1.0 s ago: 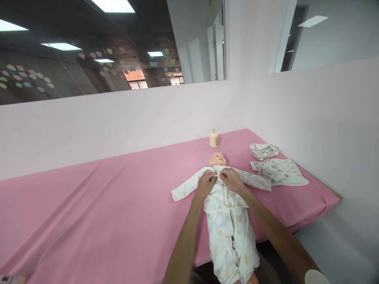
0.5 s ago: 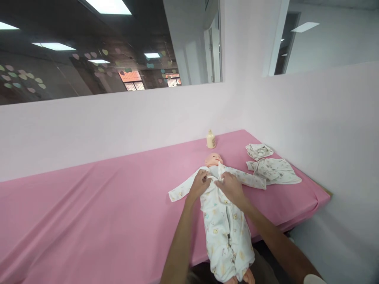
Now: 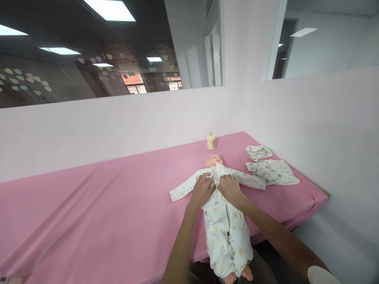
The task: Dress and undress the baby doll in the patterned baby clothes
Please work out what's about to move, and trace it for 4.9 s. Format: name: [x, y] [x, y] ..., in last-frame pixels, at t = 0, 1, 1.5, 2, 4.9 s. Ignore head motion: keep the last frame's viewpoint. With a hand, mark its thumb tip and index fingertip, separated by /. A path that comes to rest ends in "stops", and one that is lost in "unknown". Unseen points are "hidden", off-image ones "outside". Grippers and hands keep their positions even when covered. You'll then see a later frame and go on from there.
white patterned baby shirt: [217, 186] [217, 185] [234, 178] [238, 181] [239, 181]
left hand: [215, 185]/[214, 187] [216, 185]/[219, 190] [186, 178]/[190, 179] [198, 174]/[195, 175] unknown
right hand: [222, 185]/[221, 186] [222, 185]/[221, 191] [250, 172]/[251, 177] [222, 173]/[221, 170] [236, 170]/[235, 170]

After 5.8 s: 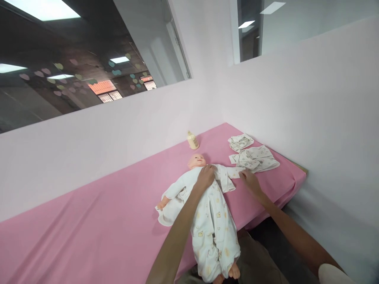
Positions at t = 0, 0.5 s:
right hand: [239, 174]/[241, 182] [247, 169]/[247, 173]

